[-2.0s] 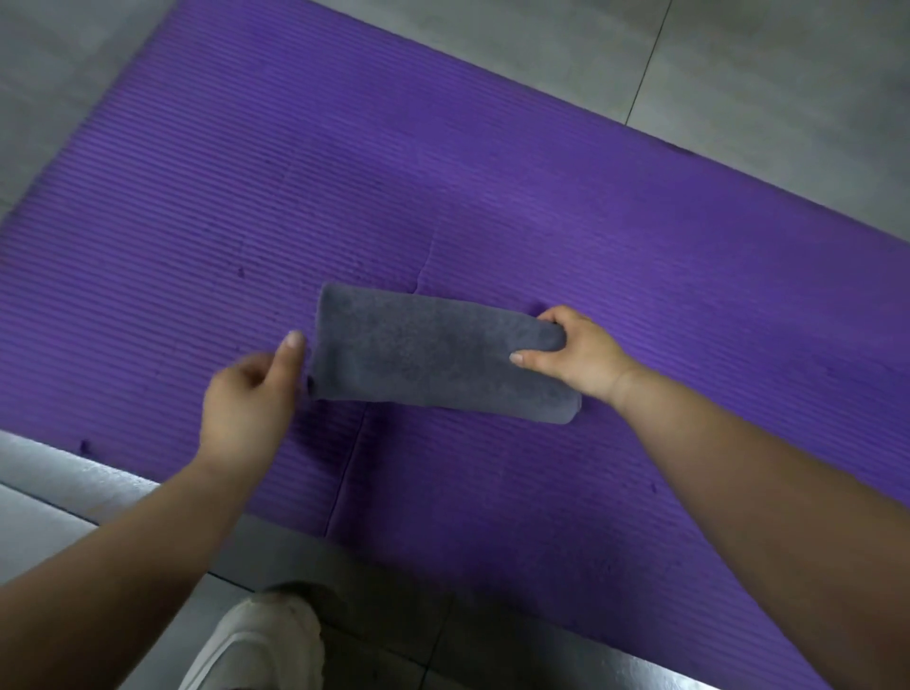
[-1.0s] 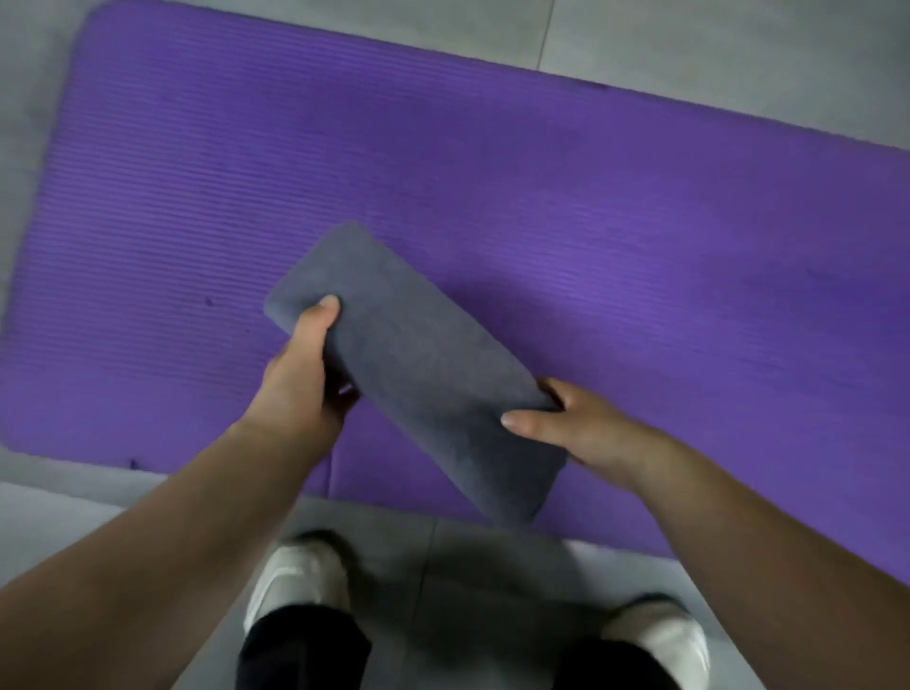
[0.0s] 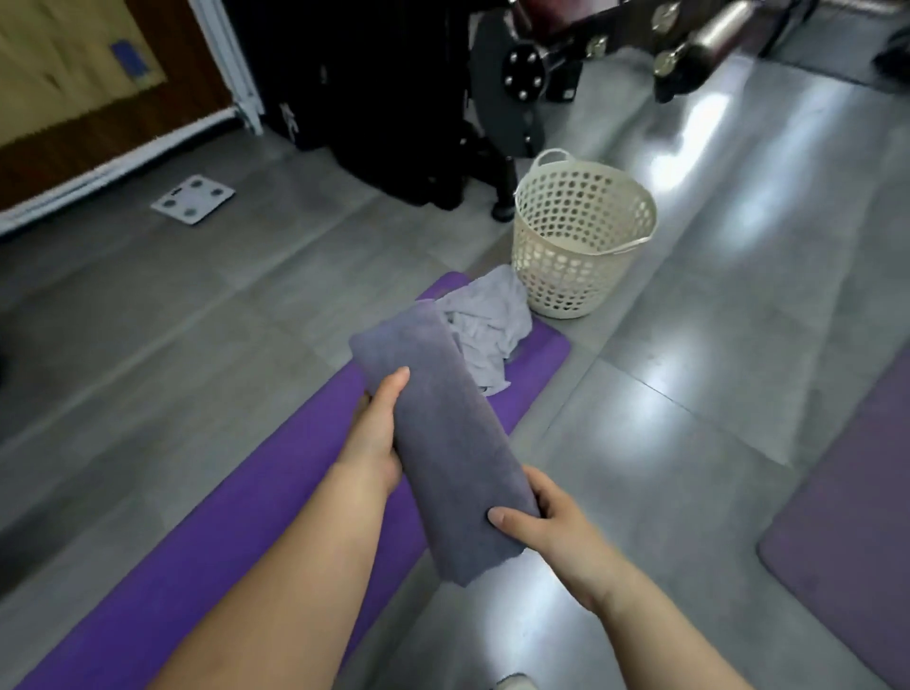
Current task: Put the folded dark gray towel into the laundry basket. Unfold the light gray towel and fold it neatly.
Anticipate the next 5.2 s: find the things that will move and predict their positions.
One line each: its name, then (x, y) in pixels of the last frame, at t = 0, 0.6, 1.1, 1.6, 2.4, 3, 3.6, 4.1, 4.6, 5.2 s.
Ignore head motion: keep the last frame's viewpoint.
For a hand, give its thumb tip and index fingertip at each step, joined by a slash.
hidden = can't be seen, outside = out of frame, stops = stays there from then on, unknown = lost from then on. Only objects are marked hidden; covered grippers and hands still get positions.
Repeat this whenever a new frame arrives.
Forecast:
folded dark gray towel: (446, 441) (706, 176) (731, 105) (655, 136) (567, 266) (564, 259) (563, 249) stops
light gray towel with white logo: (488, 316) (488, 316) (488, 316) (488, 316) (488, 316) (488, 316) (488, 316) (488, 316) (475, 313) (548, 145)
left hand: (407, 371)/(418, 373) (696, 122)/(677, 148) (698, 82)/(689, 101) (631, 117)/(624, 132) (560, 279)/(537, 274) (559, 279)/(536, 277) (567, 221)/(561, 219) (555, 281)/(547, 286) (516, 340)/(521, 345) (518, 125)/(521, 126)
right hand: (489, 529)/(480, 485) (731, 215)/(707, 225) (793, 79)/(739, 129) (654, 128)/(646, 132) (567, 260)/(565, 262) (566, 270)/(557, 265) (571, 217)/(571, 224) (521, 268)/(518, 267) (482, 288)/(481, 293) (507, 107)/(516, 107)

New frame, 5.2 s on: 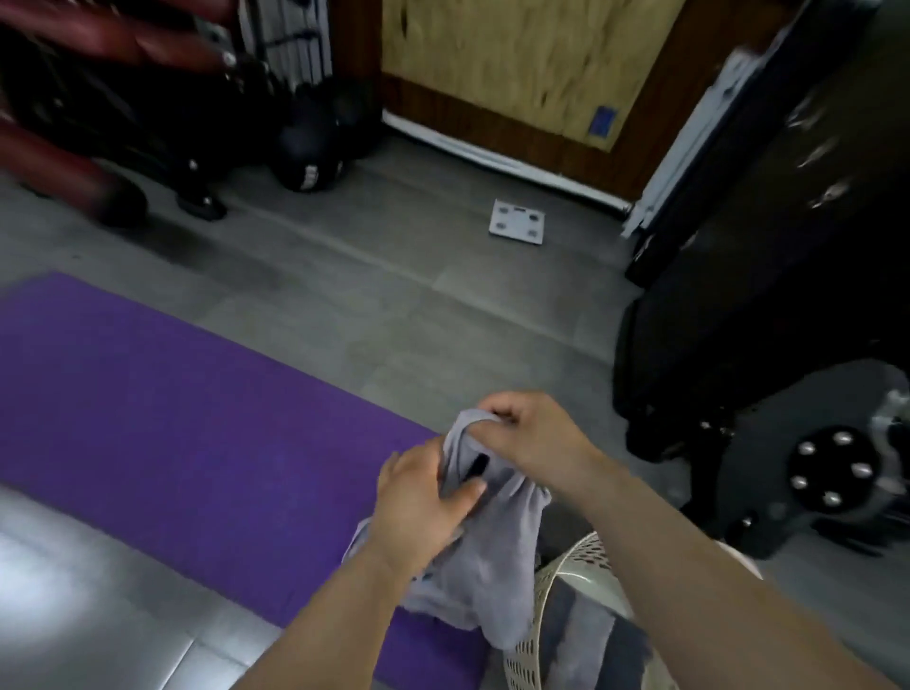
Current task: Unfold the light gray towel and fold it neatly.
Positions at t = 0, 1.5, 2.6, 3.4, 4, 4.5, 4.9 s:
light gray towel with white logo: (486, 548) (106, 270) (33, 312) outside (84, 372) (158, 443) (148, 437)
left hand: (482, 467)/(468, 472) outside outside outside (46, 296)/(25, 293) (147, 437)/(168, 420) (113, 396)/(119, 395)
right hand: (468, 428)/(470, 444) (139, 160)/(151, 179) (72, 159)/(38, 146) outside (156, 352)/(168, 346) (221, 475)/(222, 473) (183, 438)/(196, 442)

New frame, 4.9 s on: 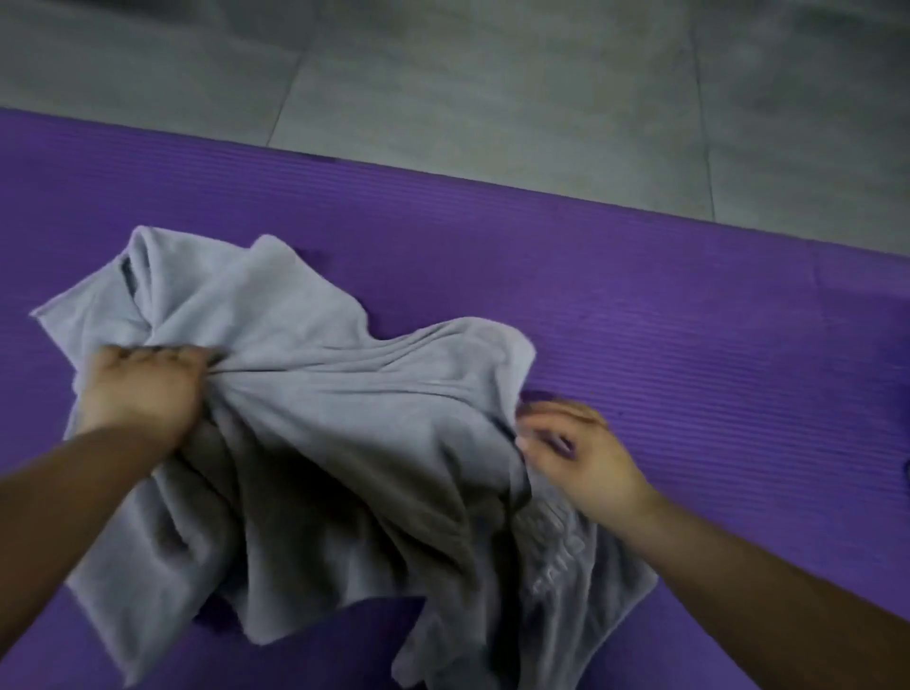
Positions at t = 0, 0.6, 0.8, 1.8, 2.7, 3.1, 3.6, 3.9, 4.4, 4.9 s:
light gray towel with white logo: (348, 448) (339, 444) (392, 441) (409, 445) (444, 468) (502, 400) (471, 385) (481, 405) (470, 438) (378, 397)
left hand: (195, 373)/(202, 365) (373, 487)/(352, 467) (386, 407)/(371, 402) (461, 685)/outside (449, 332)/(445, 325) (541, 231)/(526, 181) (548, 600)/(547, 577) (579, 643)/(558, 647) (249, 455)/(238, 409) (33, 398)/(31, 395)
right hand: (510, 438)/(512, 432) (587, 473)/(608, 478) (678, 351)/(697, 358) (820, 516)/(858, 525) (707, 341)/(728, 325) (815, 296)/(848, 279) (813, 536)/(830, 515) (906, 581)/outside (595, 429)/(588, 368) (265, 398)/(270, 333)

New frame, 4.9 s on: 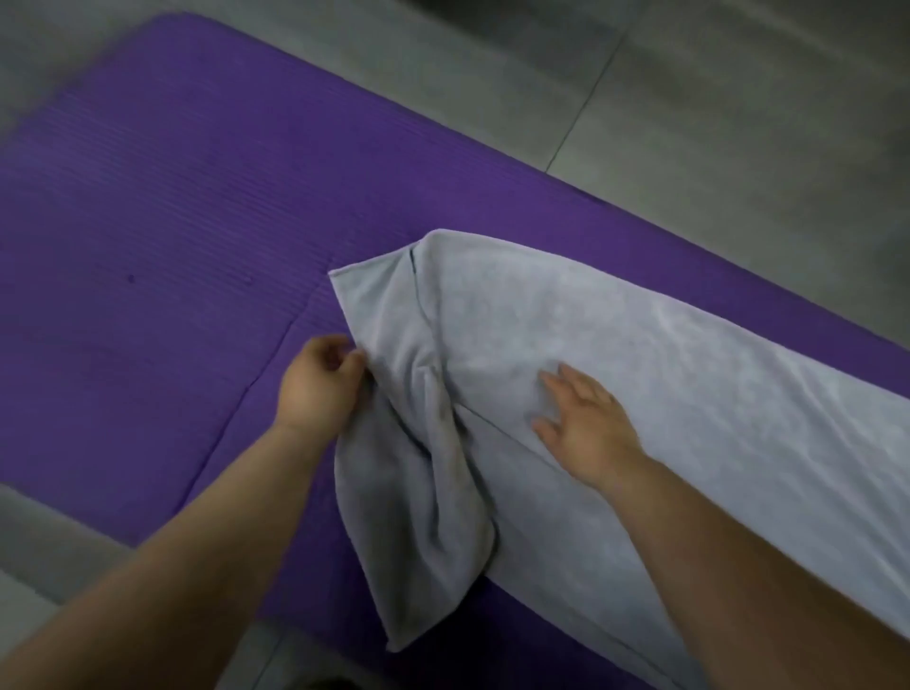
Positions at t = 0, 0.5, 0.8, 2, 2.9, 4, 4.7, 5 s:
light gray towel with white logo: (619, 441) (590, 425) (553, 388) (527, 422) (517, 399) (538, 413) (569, 460) (579, 466)
left hand: (356, 342)/(340, 336) (357, 303)/(358, 275) (298, 169)/(301, 117) (128, 481)/(71, 438) (377, 148)/(375, 147) (261, 379)/(266, 381) (122, 417)/(111, 408) (326, 396)/(331, 370)
right hand: (530, 408)/(542, 350) (517, 400)/(539, 392) (515, 405)/(539, 353) (492, 384)/(521, 334) (499, 361)/(524, 338) (494, 410)/(515, 382) (409, 677)/(415, 634) (617, 556)/(587, 525)

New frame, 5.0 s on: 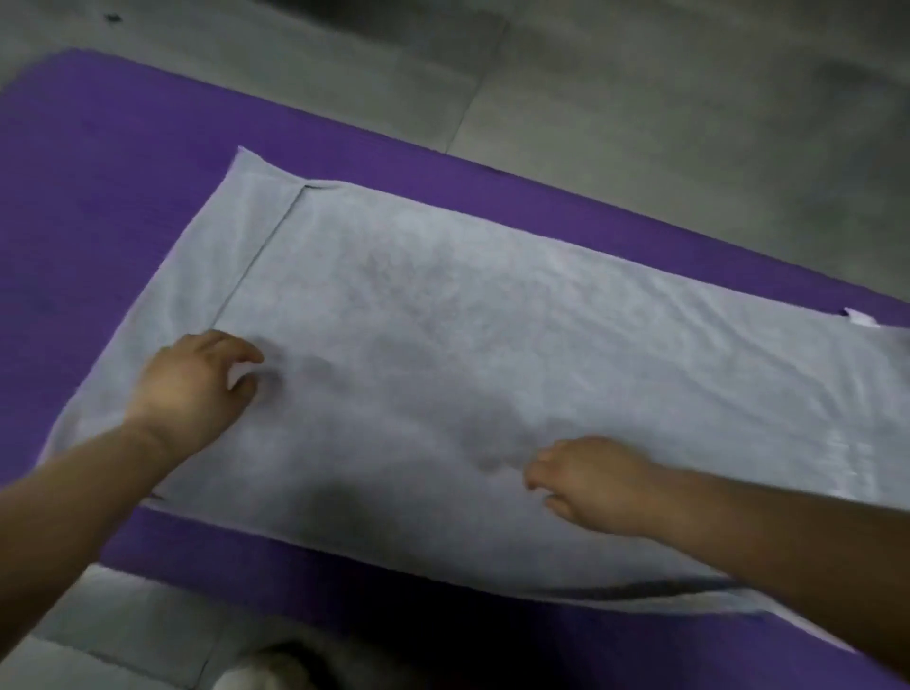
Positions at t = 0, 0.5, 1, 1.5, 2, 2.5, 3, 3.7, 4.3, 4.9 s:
light gray towel with white logo: (491, 405) (531, 389) (552, 396) (514, 394) (514, 394) (522, 400) (580, 417) (605, 434) (627, 441) (637, 418)
left hand: (243, 378)/(246, 355) (586, 567)/(569, 560) (548, 603)/(572, 588) (476, 485)/(486, 461) (266, 424)/(247, 398) (129, 422)/(85, 425) (442, 457)/(461, 433) (463, 286)/(453, 237) (872, 193)/(892, 134) (739, 647)/(753, 593)
right hand: (529, 477)/(507, 458) outside outside (830, 543)/(830, 529) (442, 433)/(420, 380) (419, 465)/(392, 402) (423, 413)/(435, 410) (518, 452)/(486, 409) (885, 516)/(903, 502) outside

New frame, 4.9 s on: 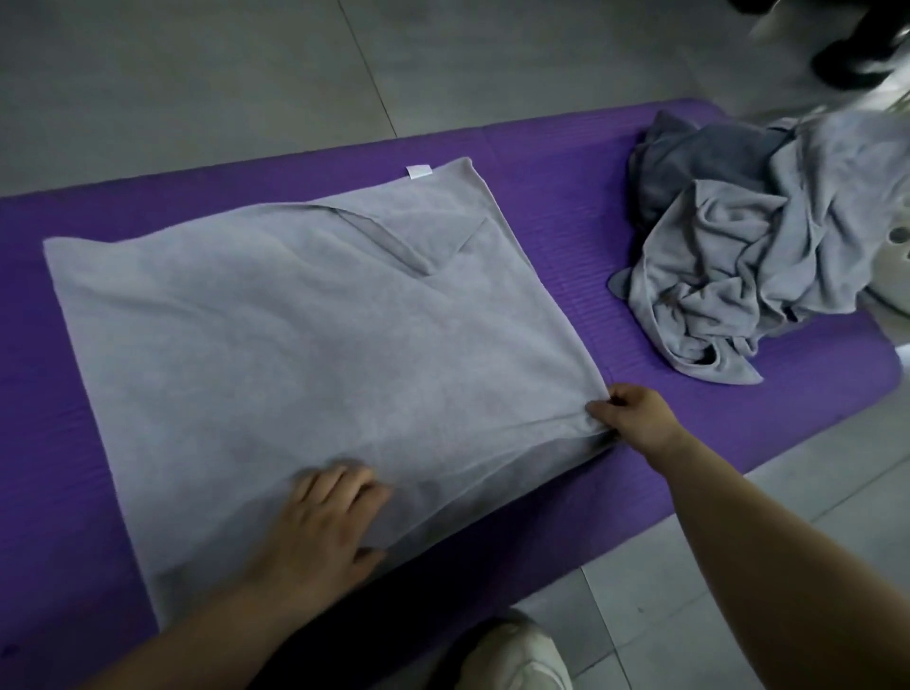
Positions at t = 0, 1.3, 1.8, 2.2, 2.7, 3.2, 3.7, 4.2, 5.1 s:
light gray towel with white logo: (334, 363) (350, 335) (351, 312) (239, 220) outside outside outside outside (216, 403)
left hand: (383, 563)/(386, 501) (243, 449)/(241, 451) (32, 346)/(40, 334) unknown
right hand: (586, 406)/(590, 406) (593, 456)/(580, 425) (547, 389)/(548, 368) outside/(446, 17) unknown

